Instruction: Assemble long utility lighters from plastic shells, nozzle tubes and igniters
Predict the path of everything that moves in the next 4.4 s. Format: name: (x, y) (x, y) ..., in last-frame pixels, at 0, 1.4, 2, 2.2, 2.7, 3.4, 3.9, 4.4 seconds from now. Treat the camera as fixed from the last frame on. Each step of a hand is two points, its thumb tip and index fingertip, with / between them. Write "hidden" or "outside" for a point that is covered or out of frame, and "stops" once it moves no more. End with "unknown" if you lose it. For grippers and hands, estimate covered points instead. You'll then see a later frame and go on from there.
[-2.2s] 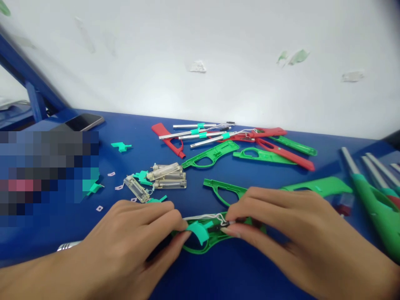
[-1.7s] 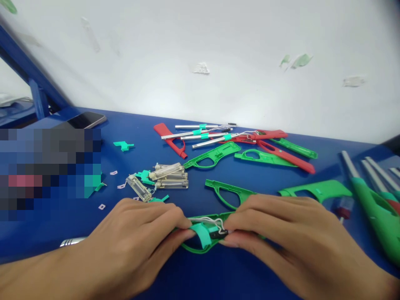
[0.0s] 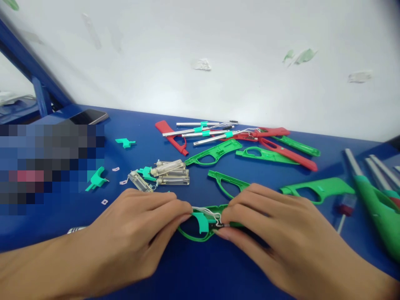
green lighter shell with metal nozzle tube: (209, 225) (209, 224) (210, 225) (211, 226) (213, 226) (215, 231) stops
teal plastic trigger: (202, 221) (202, 221) (204, 220) (205, 222) (206, 222) (207, 226) stops
black igniter with white wires: (216, 225) (216, 223) (220, 223) (222, 225) (222, 225) (224, 230) stops
left hand: (179, 212)/(195, 214) (174, 218)/(191, 219) (183, 216)/(188, 219) (186, 219)/(188, 222) (197, 216)/(187, 227) (181, 220)/(197, 220) (185, 222)/(195, 225) (194, 215)/(189, 229)
right hand: (225, 226)/(226, 232) (226, 219)/(228, 231) (230, 221)/(222, 227) (236, 223)/(224, 228) (232, 226)/(227, 232) (231, 227)/(236, 235) stops

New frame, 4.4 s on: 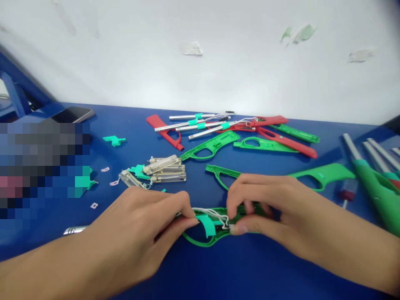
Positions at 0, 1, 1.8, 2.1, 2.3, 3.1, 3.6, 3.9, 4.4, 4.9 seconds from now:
left hand: (192, 213)/(187, 228) (184, 221)/(196, 223) (189, 236)/(198, 219) (189, 239)/(197, 222) (191, 238)/(198, 222) (195, 230)/(198, 218) (199, 230)/(199, 218) (200, 231)/(198, 220) (200, 235)/(197, 220) (201, 229)/(196, 215)
right hand: (232, 223)/(238, 228) (232, 217)/(233, 226) (232, 226)/(232, 230) (227, 223)/(237, 233) (229, 226)/(234, 231) (222, 219)/(229, 229) (219, 221)/(231, 230) (219, 224)/(229, 225) (216, 228)/(230, 227) (226, 227)/(232, 221)

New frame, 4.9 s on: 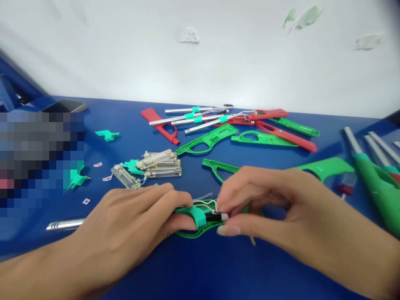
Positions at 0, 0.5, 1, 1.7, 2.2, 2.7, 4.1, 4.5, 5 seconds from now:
green lighter shell with metal nozzle tube: (205, 222) (205, 219) (205, 217) (204, 215) (202, 215) (199, 218) stops
teal plastic trigger: (198, 217) (195, 226) (197, 226) (194, 229) (192, 231) (195, 221) (191, 214) stops
black igniter with white wires: (216, 217) (211, 224) (211, 228) (209, 228) (207, 234) (211, 221) (206, 216) stops
left hand: (191, 225)/(188, 211) (188, 226)/(188, 215) (187, 224)/(187, 215) (180, 220)/(186, 218) (177, 218)/(187, 221) (182, 226)/(190, 215) (161, 211)/(189, 208) (161, 210)/(188, 209) (167, 209)/(190, 208)
right hand: (218, 223)/(224, 217) (220, 219)/(221, 231) (224, 214)/(222, 235) (253, 227)/(241, 248) (230, 226)/(248, 256) (233, 207)/(228, 235) (225, 210)/(215, 221) (222, 214)/(212, 216) (221, 207)/(221, 218)

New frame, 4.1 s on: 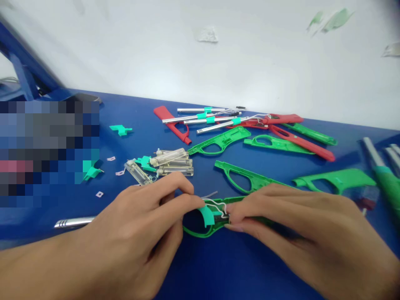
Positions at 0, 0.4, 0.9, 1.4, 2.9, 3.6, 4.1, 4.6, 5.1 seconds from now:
green lighter shell with metal nozzle tube: (214, 219) (213, 219) (214, 220) (212, 221) (213, 220) (212, 219) (214, 219) (224, 228) (224, 225)
teal plastic trigger: (208, 215) (207, 215) (207, 216) (206, 217) (206, 217) (206, 217) (207, 216) (216, 227) (216, 221)
left hand: (176, 210)/(206, 209) (177, 209)/(205, 210) (183, 208)/(207, 209) (187, 218)/(205, 210) (194, 217)/(202, 212) (197, 219)/(199, 212) (195, 224)/(202, 217) (190, 232)/(219, 215) (180, 210)/(208, 200)
right hand: (242, 214)/(232, 225) (240, 219)/(230, 219) (238, 211)/(239, 223) (242, 211)/(236, 226) (236, 208)/(231, 226) (252, 222)/(234, 233) (248, 216)/(233, 229) (227, 222)/(217, 196) (229, 220)/(221, 203)

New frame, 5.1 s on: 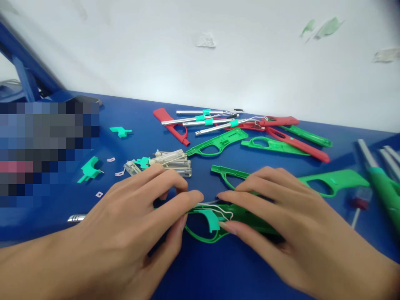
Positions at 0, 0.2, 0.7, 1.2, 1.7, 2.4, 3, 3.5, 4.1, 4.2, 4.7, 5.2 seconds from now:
green lighter shell with metal nozzle tube: (221, 224) (224, 221) (234, 218) (234, 218) (235, 217) (234, 217) (233, 215) stops
teal plastic trigger: (212, 220) (217, 217) (226, 214) (227, 214) (227, 214) (227, 214) (225, 212) stops
left hand: (178, 210)/(205, 199) (176, 213)/(206, 198) (186, 210)/(197, 208) (187, 211)/(206, 203) (181, 210)/(203, 207) (179, 207)/(205, 206) (180, 206)/(207, 203) (179, 209)/(206, 205) (181, 211)/(207, 210) (182, 210)/(206, 211) (180, 211)/(206, 210) (182, 206)/(210, 203)
right hand: (225, 219)/(218, 203) (230, 215)/(222, 200) (242, 216)/(230, 198) (243, 213)/(232, 204) (245, 217)/(226, 200) (244, 214)/(227, 202) (240, 211)/(228, 204) (241, 211)/(231, 208) (239, 210)/(234, 205) (239, 210)/(234, 208) (250, 210)/(228, 208) (248, 213)/(227, 192)

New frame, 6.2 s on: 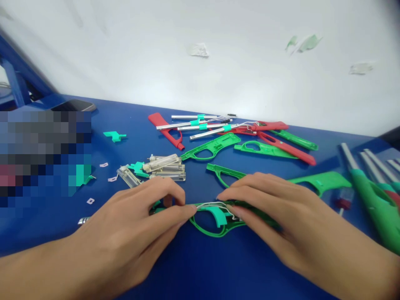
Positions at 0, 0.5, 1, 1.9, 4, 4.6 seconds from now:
clear plastic fuel tank: (161, 162) (161, 162) (161, 162) (161, 162) (166, 167) (227, 154)
left hand: (175, 212)/(198, 217) (177, 213)/(204, 208) (175, 211)/(201, 215) (171, 217)/(201, 217) unknown
right hand: (241, 210)/(219, 204) (240, 206)/(215, 209) (240, 223)/(218, 222) (236, 233)/(228, 226) (167, 167)/(162, 166) (227, 157)/(225, 152)

